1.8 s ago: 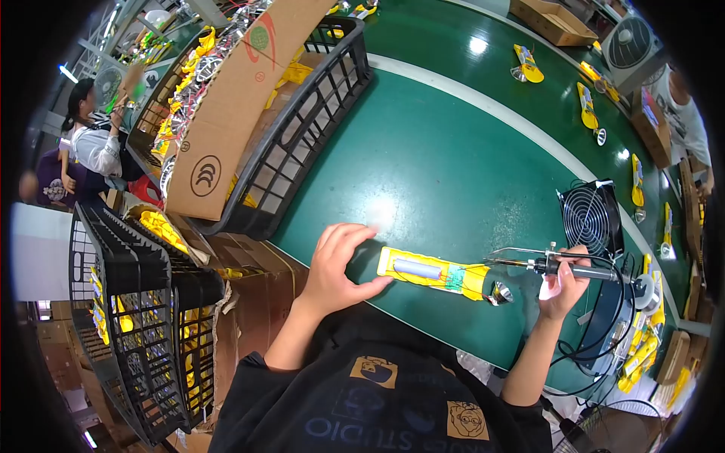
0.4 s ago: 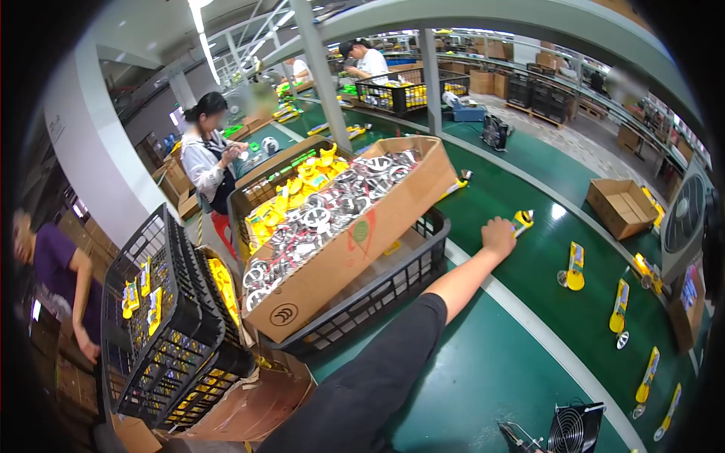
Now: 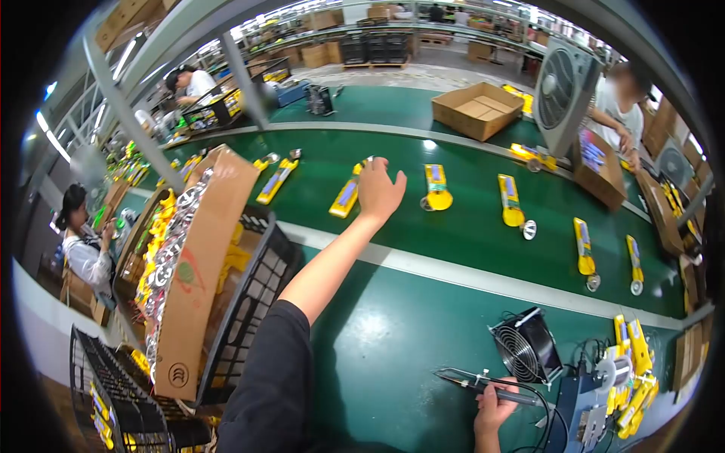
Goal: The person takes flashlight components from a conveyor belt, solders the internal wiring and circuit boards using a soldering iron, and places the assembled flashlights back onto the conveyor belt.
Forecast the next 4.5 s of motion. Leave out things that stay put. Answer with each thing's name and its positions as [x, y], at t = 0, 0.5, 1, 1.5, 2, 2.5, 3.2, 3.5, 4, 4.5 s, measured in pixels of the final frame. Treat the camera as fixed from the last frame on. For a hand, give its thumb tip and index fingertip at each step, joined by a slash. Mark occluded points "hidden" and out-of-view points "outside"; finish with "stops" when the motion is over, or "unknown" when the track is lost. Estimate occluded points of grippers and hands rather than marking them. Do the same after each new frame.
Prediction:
soldering iron: [494, 390] [495, 389] [514, 385] [525, 399] [523, 397] [517, 393] [443, 434] [430, 434] stops
yellow flashlight assembly: [436, 187] [441, 184] [408, 289] [367, 429] [374, 414] [367, 429] [356, 424] stops
left hand: [405, 173]/[386, 163] [444, 191]/[435, 177] [395, 280]/[418, 280] [357, 427]/[380, 438] [362, 437]/[355, 415] [350, 437]/[353, 432] [351, 434]/[347, 433] stops
right hand: [490, 386]/[494, 387] [492, 387]/[499, 386] [511, 380]/[512, 383] [524, 392]/[524, 392] [517, 389]/[520, 388] [516, 389]/[519, 387] [438, 432]/[446, 425] [419, 434]/[424, 429] stops

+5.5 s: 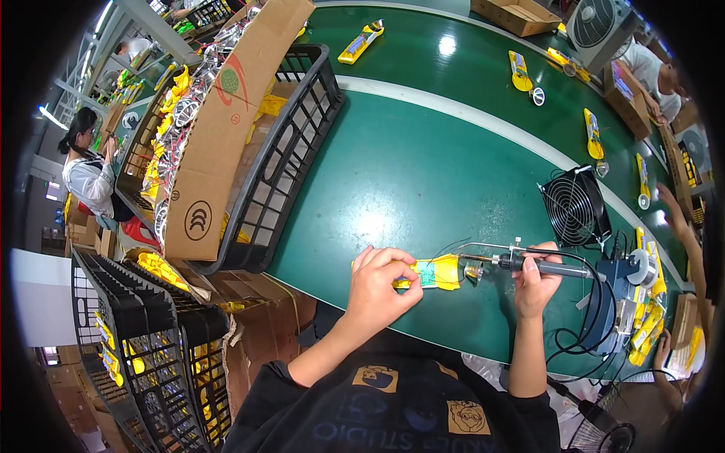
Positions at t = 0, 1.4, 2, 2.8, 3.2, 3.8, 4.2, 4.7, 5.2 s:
soldering iron: [528, 264] [540, 256] [534, 262] [501, 276] [499, 277] [499, 277] [498, 278] [506, 278] [523, 269]
left hand: [414, 281]/[410, 279] [380, 326]/[381, 323] [397, 301]/[394, 301] [410, 287]/[406, 284] stops
right hand: [527, 258]/[531, 254] [536, 250]/[538, 250] [535, 254]/[536, 254] [494, 275]/[500, 270] [492, 278]/[495, 274] [490, 278]/[496, 276] [491, 279]/[497, 273] [497, 277]/[501, 274] [522, 265]/[524, 261]

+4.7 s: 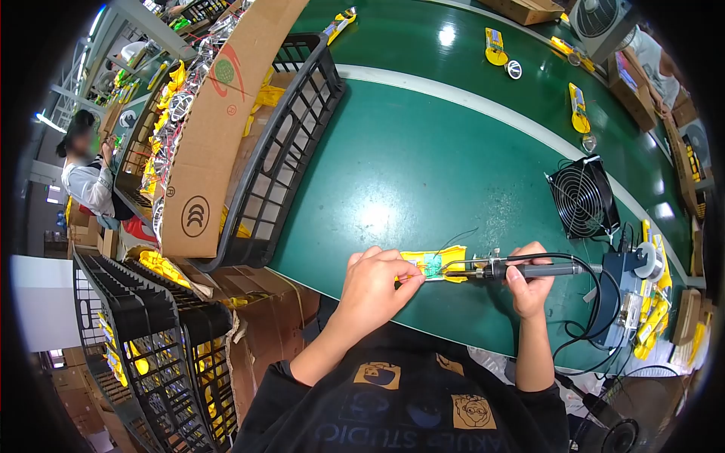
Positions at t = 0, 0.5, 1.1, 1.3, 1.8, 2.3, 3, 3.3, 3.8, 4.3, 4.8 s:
soldering iron: [515, 271] [533, 262] [553, 244] [553, 239] [567, 240] [567, 238] [558, 234] [577, 237] [594, 248] [596, 249] [579, 250]
yellow flashlight assembly: [417, 266] [418, 265] [420, 265] [418, 265] [408, 225] [412, 35] [388, 34] stops
yellow flashlight assembly: [495, 46] [495, 46] [495, 46] [495, 46] [495, 46] [495, 46] [496, 37] [497, 63] [458, 255] [459, 246] [438, 290]
left hand: [420, 280]/[413, 276] [416, 282]/[412, 277] [415, 280]/[412, 277] [411, 286]/[406, 276] [400, 239]/[397, 208] [422, 40]/[405, 32] [484, 50]/[475, 36] [470, 69]/[480, 55] [447, 244]/[468, 254] [450, 278]/[438, 236] [422, 303]/[431, 287]
right hand: [507, 270]/[511, 266] [532, 258]/[533, 253] [556, 236]/[558, 236] [556, 232]/[557, 231] [564, 233]/[564, 235] [567, 230]/[566, 235] [555, 229]/[556, 230] [575, 227]/[572, 232] [596, 238]/[590, 242] [599, 239]/[594, 242] [584, 242]/[581, 241]

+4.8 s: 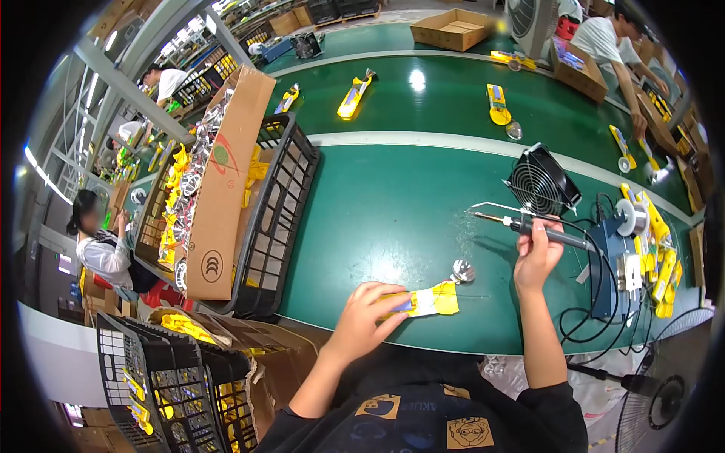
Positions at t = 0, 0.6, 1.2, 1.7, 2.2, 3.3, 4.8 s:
soldering iron: [538, 231] [528, 223] [512, 246] [489, 267] [482, 268] [490, 257] [492, 250]
yellow flashlight assembly: [417, 302] [409, 297] [407, 297] [405, 298] stops
left hand: [403, 314]/[408, 299] [416, 312]/[413, 306] [413, 309]/[411, 305] [409, 308]/[405, 308] [410, 308]/[405, 308] [409, 310]/[406, 308] [357, 344]/[370, 331]
right hand: [539, 222]/[538, 222] [536, 215]/[535, 220] [512, 240]/[514, 236] [478, 275]/[485, 250] [473, 278]/[480, 249] [490, 253]/[493, 251] [493, 243]/[497, 240]

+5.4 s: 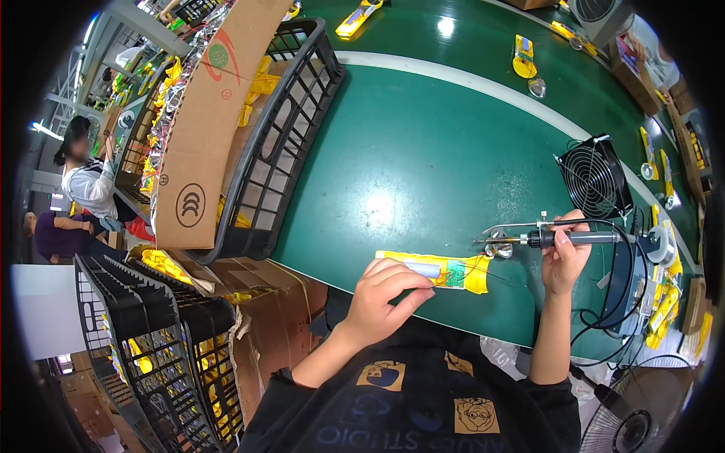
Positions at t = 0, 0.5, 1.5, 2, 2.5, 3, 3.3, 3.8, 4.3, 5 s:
soldering iron: [553, 238] [538, 254] [527, 259] [527, 259] [539, 254] [549, 244] [556, 236] [569, 220] [580, 224] [575, 223]
yellow flashlight assembly: [434, 271] [435, 271] [435, 270] [434, 270] [434, 270] [436, 271] [435, 270] [442, 271] [443, 212] [447, 12]
left hand: [430, 295]/[426, 288] [438, 291]/[432, 285] [439, 290]/[433, 286] [439, 291]/[433, 285] [440, 291]/[434, 286] [437, 290]/[437, 285] [436, 288]/[435, 285] [431, 294]/[433, 271] [433, 227]/[439, 195] [457, 14]/[436, 8]
right hand: [561, 232]/[559, 228] [541, 250]/[544, 246] [524, 262]/[526, 259] [523, 262]/[525, 258] [541, 252]/[541, 247] [551, 241]/[551, 237] [561, 230]/[559, 225] [575, 214]/[574, 214] [581, 216]/[579, 219] [571, 216]/[571, 218]

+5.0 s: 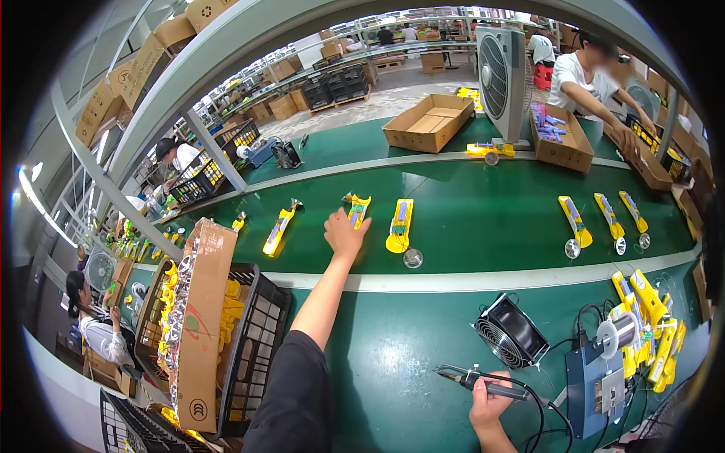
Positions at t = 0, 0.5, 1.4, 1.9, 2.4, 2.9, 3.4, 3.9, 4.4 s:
soldering iron: [485, 385] [500, 381] [513, 372] [511, 383] [509, 376] [505, 376] [493, 380] [462, 407] [435, 428]
yellow flashlight assembly: [357, 214] [329, 234] stops
yellow flashlight assembly: [400, 225] [396, 226] [342, 448] [352, 428] outside outside outside [367, 450] [364, 449]
left hand: [363, 215]/[346, 216] [398, 228]/[395, 222] [353, 427]/[367, 433] [365, 442]/[347, 418] outside/[370, 447] outside/[368, 452] [371, 452]/[370, 450] stops
right hand: [477, 383]/[482, 382] [494, 374]/[498, 373] [500, 368]/[500, 367] [505, 375]/[502, 377] [502, 370]/[500, 371] [497, 369]/[497, 369] [493, 372]/[492, 370] [464, 402]/[468, 399] [428, 430]/[433, 422]

